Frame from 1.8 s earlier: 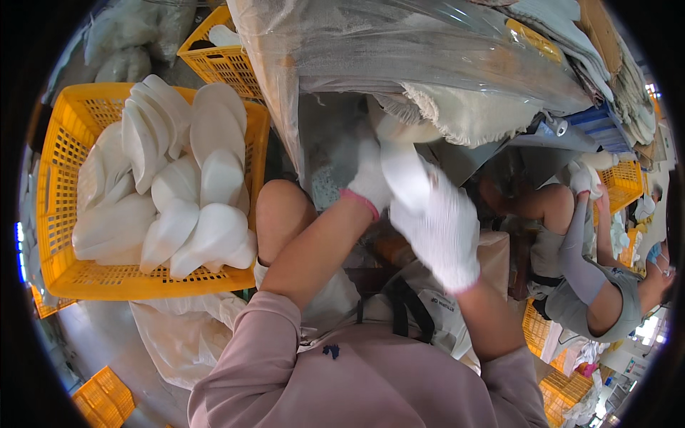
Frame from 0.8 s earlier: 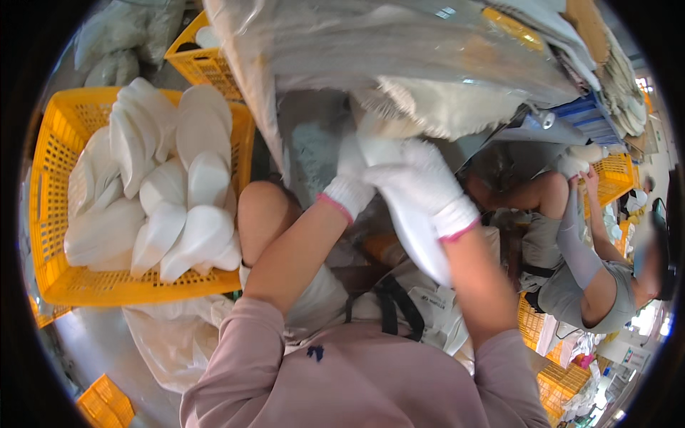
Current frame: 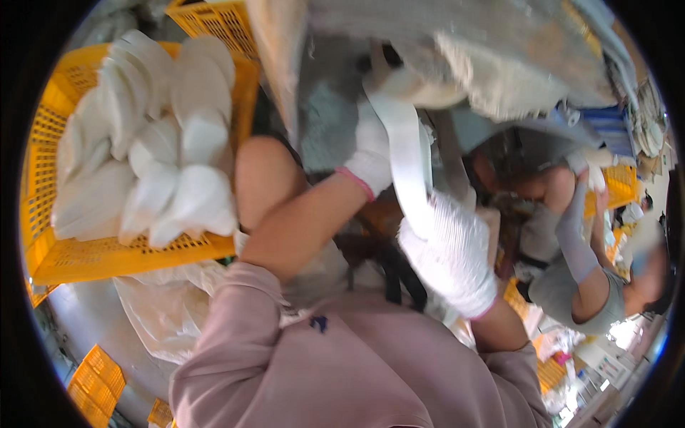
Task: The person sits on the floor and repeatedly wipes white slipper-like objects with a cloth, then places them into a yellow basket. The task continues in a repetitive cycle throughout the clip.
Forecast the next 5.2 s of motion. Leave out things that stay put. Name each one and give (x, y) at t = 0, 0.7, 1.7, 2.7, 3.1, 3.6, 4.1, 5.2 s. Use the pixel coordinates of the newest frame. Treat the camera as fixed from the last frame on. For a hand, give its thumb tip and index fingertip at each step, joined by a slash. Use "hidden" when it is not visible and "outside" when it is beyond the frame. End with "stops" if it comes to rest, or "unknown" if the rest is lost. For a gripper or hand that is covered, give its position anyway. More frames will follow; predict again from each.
white shoe sole: (407, 155) (470, 199) hidden hidden hidden hidden hidden hidden
white shoe sole: (148, 201) (148, 201) (474, 185) (394, 107) (458, 137) (397, 130) (416, 196) (394, 119)
left hand: (367, 93)/(403, 97) (369, 163)/(372, 156) (457, 136)/(462, 137) (402, 100)/(382, 93) (449, 114)/(447, 111) (366, 83)/(392, 85) (385, 95)/(417, 111) (367, 85)/(396, 81)
right hand: (416, 211)/(415, 189) (465, 231)/(469, 210) (496, 244)/(507, 219) (477, 101)/(477, 102) (455, 198)/(462, 156) (405, 148)/(414, 151) (395, 157)/(405, 149) (385, 150)/(406, 127)

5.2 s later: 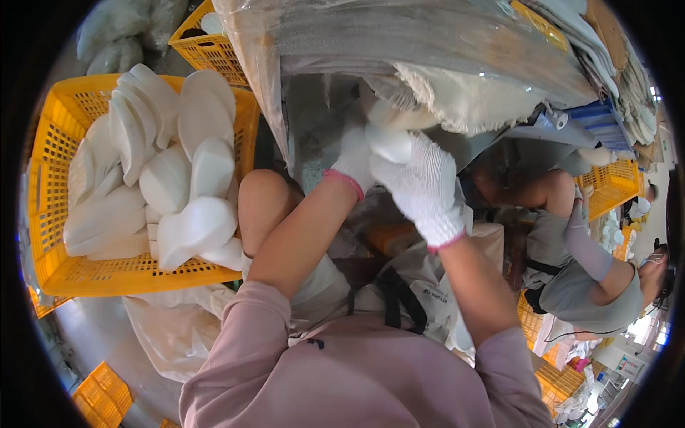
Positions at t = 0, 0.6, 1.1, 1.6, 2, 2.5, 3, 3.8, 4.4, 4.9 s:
white shoe sole: (390, 142) (393, 134) (389, 150) (392, 152) (401, 174) (425, 216) (493, 232) hidden hidden hidden
white shoe sole: (197, 230) (197, 230) (197, 230) (197, 230) (197, 230) (197, 230) (197, 230) (410, 228) (382, 142) (442, 117)
left hand: (360, 112)/(387, 105) (371, 138)/(361, 133) (385, 126)/(395, 124) (354, 101)/(376, 102) (384, 123)/(413, 126) (367, 128)/(404, 127) (320, 228)/(310, 198) (348, 252)/(378, 211) (383, 143)/(373, 130) (439, 108)/(432, 110)
right hand: (376, 174)/(395, 150) (369, 140)/(379, 143) (366, 160)/(394, 138) (393, 201)/(399, 189) (395, 228)/(401, 214) (456, 274)/(449, 245) (470, 266)/(476, 245) (469, 259)/(462, 238) (456, 119)/(452, 117) (473, 143)/(486, 129)

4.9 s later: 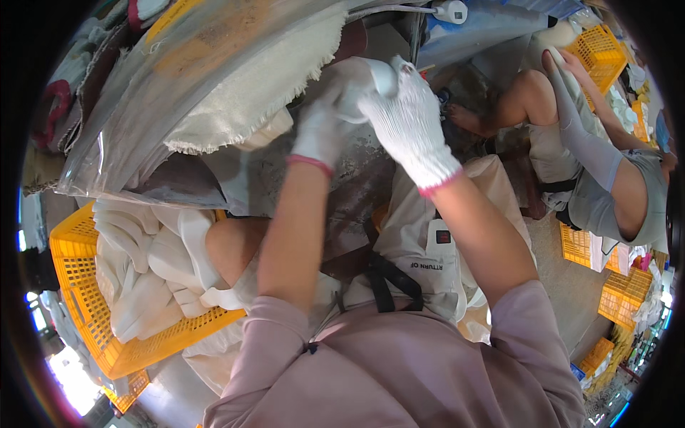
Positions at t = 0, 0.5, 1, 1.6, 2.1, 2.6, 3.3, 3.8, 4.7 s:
white shoe sole: (359, 86) (379, 119) (326, 134) (360, 195) (344, 161) (322, 139) (324, 149) (331, 140) (472, 215)
left hand: (338, 83)/(343, 86) (349, 100)/(359, 101) (280, 127)/(295, 110) (288, 115)/(317, 107) (266, 131)/(317, 105) (279, 126)/(305, 115) (317, 139)/(324, 126) (266, 114)/(291, 104) (181, 233)/(167, 233)
right hand: (372, 101)/(388, 76) (377, 190)/(365, 145) (301, 171)/(308, 167) (298, 206)/(298, 174) (316, 209)/(314, 177) (283, 182)/(293, 151) (290, 189)/(299, 153) (312, 190)/(307, 173) (453, 207)/(456, 188)

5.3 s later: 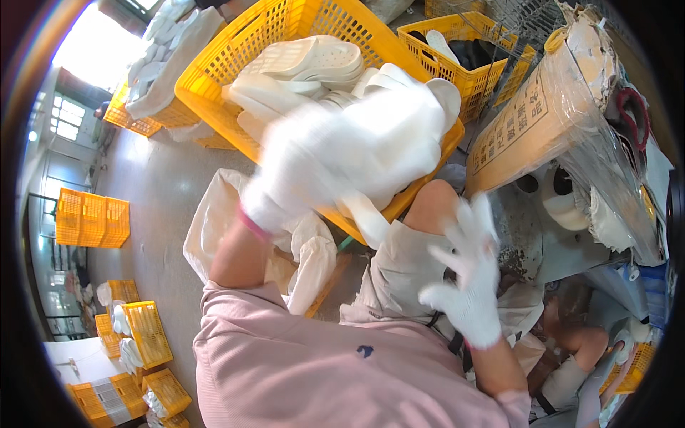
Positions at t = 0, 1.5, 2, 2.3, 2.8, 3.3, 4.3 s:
white shoe sole: (369, 139) (535, 238) (574, 268) (567, 236) (544, 280) (530, 259) (518, 283)
white shoe sole: (391, 107) (357, 110) stops
left hand: (351, 164)/(349, 146) (513, 229)/(513, 212) (572, 236)/(567, 236) (548, 204)/(543, 209) (556, 256)/(556, 248) (521, 203)/(547, 230) (538, 217)/(544, 228)
right hand: (421, 287)/(472, 208) (572, 240)/(564, 244) (572, 295)/(590, 286) (581, 254)/(586, 253) (578, 242)/(582, 243) (516, 284)/(530, 265) (521, 258)/(526, 247)

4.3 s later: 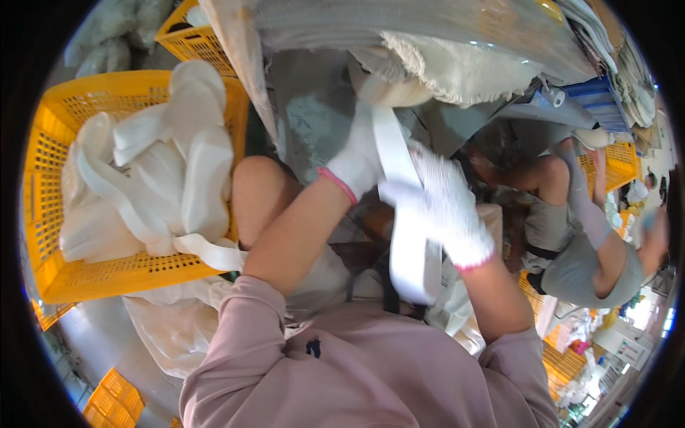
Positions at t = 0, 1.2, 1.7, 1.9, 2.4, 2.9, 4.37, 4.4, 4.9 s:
white shoe sole: (405, 198) (387, 131) (393, 159) (394, 142) (394, 128) (418, 145) (402, 185) (405, 186) (486, 270)
left hand: (383, 105)/(401, 111) (353, 110)/(381, 106) (333, 103)/(380, 110) (339, 87)/(377, 79) (363, 88)/(402, 90) (366, 101)/(411, 105) (356, 105)/(387, 103) (359, 106)/(392, 105) (258, 167)/(245, 158)
right hand: (377, 180)/(381, 158) (363, 141)/(383, 127) (394, 216)/(408, 191) (381, 167)/(387, 159) (396, 156)/(400, 128) (391, 174)/(399, 134) (409, 180)/(421, 156) (415, 185)/(429, 162) (466, 231)/(471, 216)

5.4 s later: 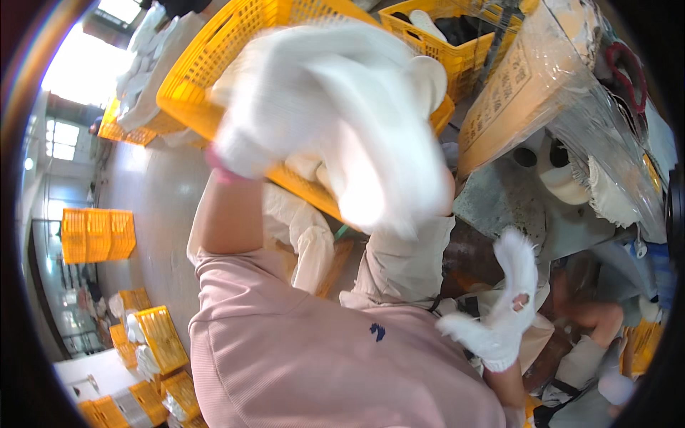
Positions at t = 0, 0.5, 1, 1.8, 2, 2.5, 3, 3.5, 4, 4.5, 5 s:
white shoe sole: (369, 155) (430, 280) (542, 286) (554, 256) (576, 238) (524, 220) (561, 236) (532, 216) (520, 244) (537, 209) (534, 213)
white shoe sole: (359, 91) (293, 100) (296, 123) stops
left hand: (355, 97)/(383, 70) (261, 59)/(249, 47) (550, 259)/(553, 256) (564, 236)/(562, 226) (573, 213)/(570, 211) (519, 209)/(517, 193) (561, 212)/(568, 222) (527, 181)/(538, 197) (534, 158)/(554, 183) (533, 174)/(541, 179) (526, 186)/(537, 194)
right hand: (438, 318)/(513, 241) (502, 293)/(512, 262) (520, 345)/(538, 337) (567, 255)/(572, 250) (576, 273)/(599, 265) (582, 215)/(577, 216) (550, 277)/(556, 259) (532, 230)/(538, 228) (534, 218)/(528, 209) (529, 225)/(544, 214) (526, 209)/(542, 211)

